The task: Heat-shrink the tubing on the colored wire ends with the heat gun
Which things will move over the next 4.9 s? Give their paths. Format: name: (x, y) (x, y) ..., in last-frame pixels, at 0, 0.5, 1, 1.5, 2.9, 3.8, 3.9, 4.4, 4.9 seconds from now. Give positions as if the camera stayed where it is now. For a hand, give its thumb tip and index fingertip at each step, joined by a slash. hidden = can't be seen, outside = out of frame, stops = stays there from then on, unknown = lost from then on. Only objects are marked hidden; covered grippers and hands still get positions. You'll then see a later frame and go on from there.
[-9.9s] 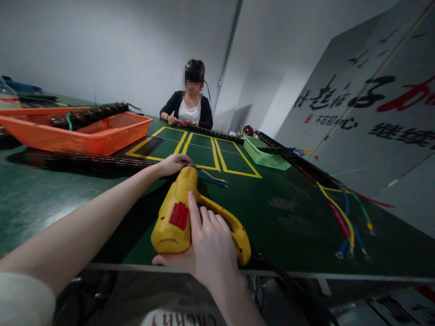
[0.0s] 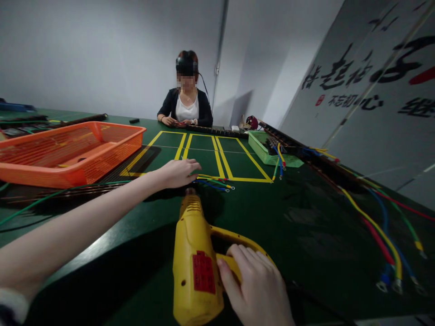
yellow heat gun: (196, 255) (227, 248) (225, 246) (215, 251) (240, 255) (227, 259) (234, 257) (251, 257) (212, 261)
long black strip with colored wires: (102, 191) (109, 192) (117, 193) (115, 194) (123, 194) stops
left hand: (197, 175)/(201, 171) (212, 185)/(213, 185) (216, 181)/(221, 173) (223, 173)/(212, 178) (221, 177)/(213, 181) (221, 180)/(213, 184) (220, 183)/(214, 184) (198, 193)/(207, 186) (201, 191)/(202, 187)
right hand: (223, 256)/(228, 268) (250, 279)/(245, 234) (217, 315)/(232, 219) outside/(222, 223) (221, 322)/(247, 228) outside/(229, 228) outside/(237, 227) outside/(256, 229) outside/(218, 232)

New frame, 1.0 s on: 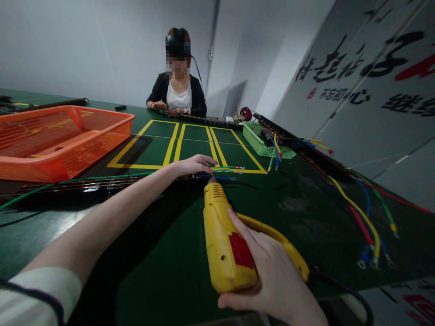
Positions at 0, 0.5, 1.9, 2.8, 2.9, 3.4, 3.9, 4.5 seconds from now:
yellow heat gun: (226, 237) (216, 243) (241, 245) (228, 250) (235, 248) (251, 246) (212, 253) (214, 254)
long black strip with colored wires: (105, 186) (103, 187) (112, 187) (114, 186) (112, 186) (116, 185) (112, 185) (111, 185)
left hand: (212, 172)/(217, 164) (220, 164)/(209, 169) (218, 168)/(209, 173) (218, 171)/(209, 175) (217, 174)/(210, 175) (194, 184)/(204, 178) (197, 182)/(198, 178) (194, 180)/(196, 176)
right hand: (218, 304)/(232, 210) (199, 322)/(221, 214) (222, 310)/(247, 219) outside/(229, 219) outside/(236, 218) (241, 316)/(255, 219) outside/(217, 223) outside/(215, 222)

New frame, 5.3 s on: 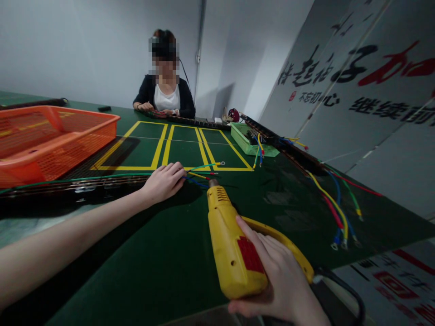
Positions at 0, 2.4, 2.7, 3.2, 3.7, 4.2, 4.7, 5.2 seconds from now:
yellow heat gun: (233, 243) (194, 244) (206, 238) (204, 238) (188, 240) (219, 235) (208, 233) (186, 228)
long black strip with colored wires: (92, 187) hidden (69, 190) (70, 189) (68, 189) (70, 189) (71, 190) (76, 188)
right hand: (227, 318)/(239, 219) (182, 215)/(186, 194) (217, 215)/(214, 210) (204, 306)/(213, 207) (179, 323)/(195, 209) (212, 303)/(225, 209) (196, 298)/(217, 207) (169, 293)/(194, 204)

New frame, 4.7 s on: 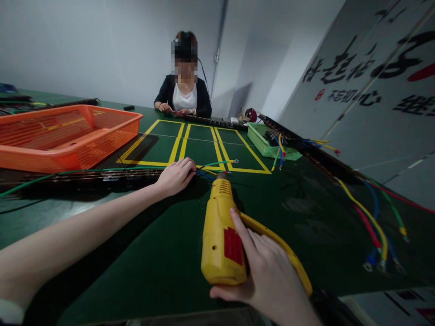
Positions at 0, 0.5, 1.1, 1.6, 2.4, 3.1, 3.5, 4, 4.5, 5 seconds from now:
yellow heat gun: (223, 233) (202, 225) (235, 237) (239, 240) (200, 234) (239, 240) (235, 239) (199, 235) (222, 235) (220, 237)
left hand: (195, 172)/(195, 171) (195, 176)/(195, 172) (196, 176)/(196, 172) (197, 175)/(196, 172) (195, 170)/(195, 170) (195, 172)/(195, 170) (196, 173)/(195, 170) (196, 172)/(195, 170) (195, 173)/(199, 168) (198, 176)/(207, 171)
right hand: (210, 296)/(233, 208) (184, 286)/(210, 202) (229, 306)/(243, 210) (230, 301)/(249, 216) (183, 309)/(208, 208) (234, 313)/(249, 214) (226, 307)/(245, 213) (183, 313)/(209, 207) (208, 304)/(230, 209) (205, 309)/(231, 212)

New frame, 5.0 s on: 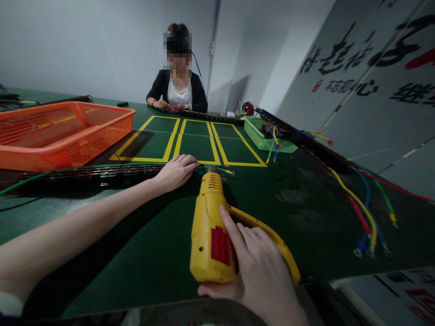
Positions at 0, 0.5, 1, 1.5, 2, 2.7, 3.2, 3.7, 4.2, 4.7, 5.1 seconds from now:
yellow heat gun: (213, 228) (200, 226) (233, 222) (224, 220) (195, 221) (228, 220) (233, 220) (193, 221) (217, 220) (232, 221) (203, 219)
left hand: (192, 171)/(201, 166) (193, 172)/(200, 166) (194, 172)/(198, 166) (195, 171)/(197, 165) (195, 174)/(197, 167) (196, 174)/(197, 167) stops
right hand: (198, 296)/(223, 204) (183, 297)/(212, 202) (221, 274)/(245, 202) (206, 271)/(237, 202) (170, 287)/(207, 199) (216, 276)/(240, 199) (215, 265)/(248, 203) (170, 283)/(208, 199) (202, 275)/(230, 200) (215, 265)/(247, 203) (183, 272)/(217, 199)

